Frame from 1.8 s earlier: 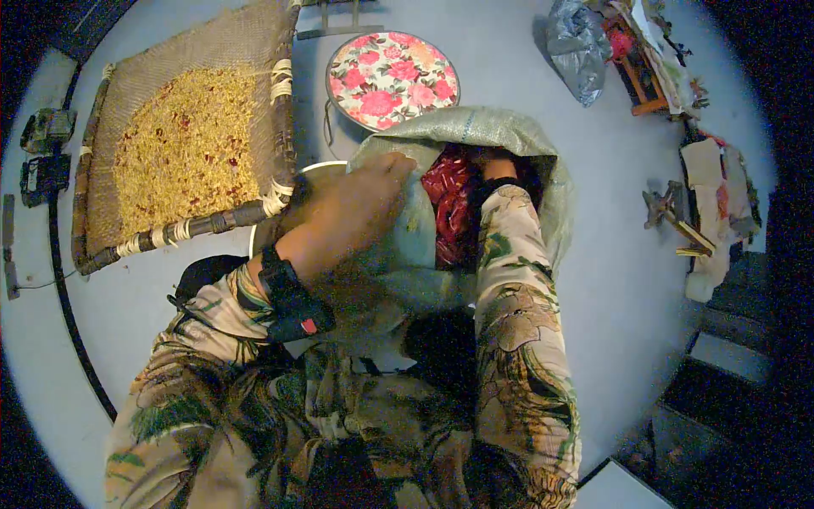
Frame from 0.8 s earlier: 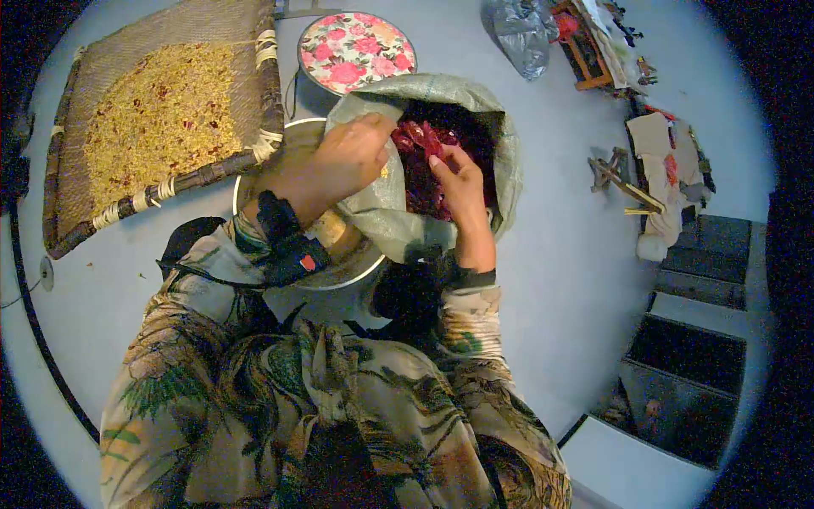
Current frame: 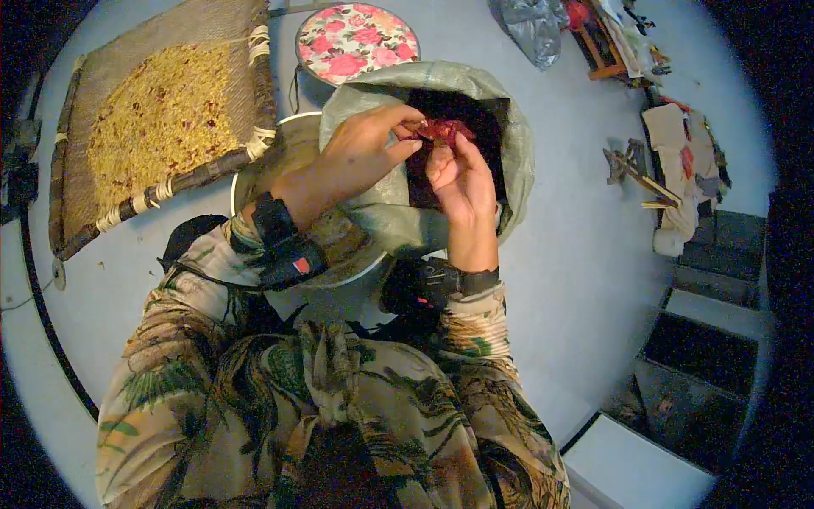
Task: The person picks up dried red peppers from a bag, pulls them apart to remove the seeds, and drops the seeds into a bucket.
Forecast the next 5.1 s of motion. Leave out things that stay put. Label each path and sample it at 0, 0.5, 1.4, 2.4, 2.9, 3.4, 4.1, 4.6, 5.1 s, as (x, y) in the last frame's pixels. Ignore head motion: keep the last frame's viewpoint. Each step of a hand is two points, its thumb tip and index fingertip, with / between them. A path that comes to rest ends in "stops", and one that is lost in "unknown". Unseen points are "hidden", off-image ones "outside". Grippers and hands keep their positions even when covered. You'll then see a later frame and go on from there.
long dried red pepper: (441, 130) (415, 137) (406, 132) (411, 142) (412, 137) (418, 138) (419, 133) (429, 133) hidden
left hand: (415, 147)/(417, 122) (415, 155)/(414, 122) (397, 142)/(399, 114) (402, 152)/(411, 123) (405, 156)/(412, 113) (410, 158)/(417, 119) (407, 150)/(412, 111) stops
right hand: (461, 133)/(450, 130) (428, 144)/(418, 142) (410, 153)/(426, 133) (402, 156)/(404, 143) (419, 155)/(419, 147) (425, 151)/(424, 151) (436, 146)/(436, 148) (451, 146)/(453, 141) (466, 157)/(472, 151)

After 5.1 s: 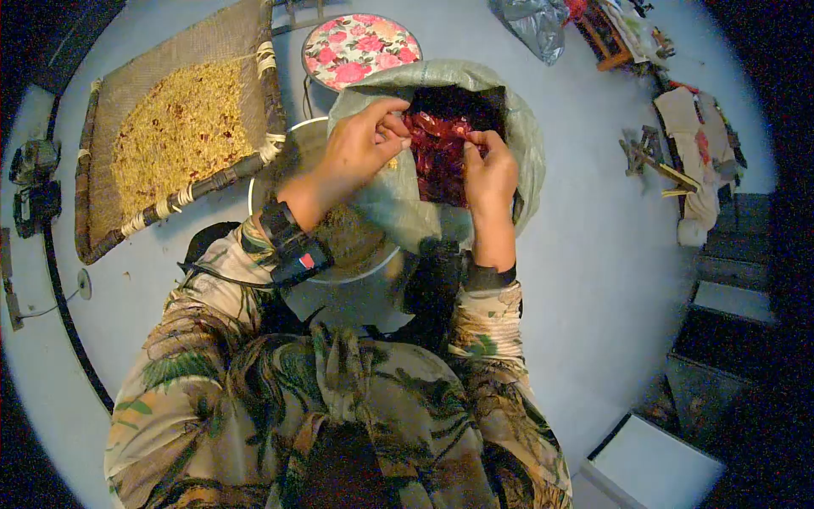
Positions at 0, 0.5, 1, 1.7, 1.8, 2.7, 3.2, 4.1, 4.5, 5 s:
left hand: (402, 143)/(406, 105) (399, 138)/(398, 103) (396, 155)/(394, 124) (375, 154)/(371, 141) (358, 150)/(355, 143) unknown
right hand: (468, 146)/(473, 140) (475, 143)/(482, 144) (497, 158)/(502, 150) (521, 168)/(525, 159) (528, 180)/(530, 170) (748, 283)/(756, 260) unknown

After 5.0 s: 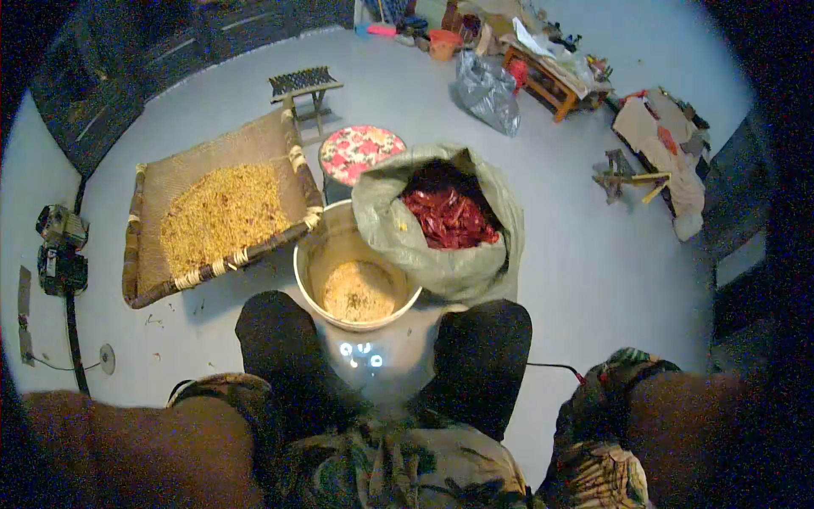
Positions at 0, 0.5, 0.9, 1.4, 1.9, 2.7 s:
small dried red pepper: hidden hidden (447, 213) (445, 200) (427, 220) (413, 218)
left hand: (183, 459)/(45, 377) (366, 195)/(365, 175) (406, 225)/(406, 214) (418, 220)/(415, 213) (429, 229)/(422, 207) (417, 225)/(412, 209)

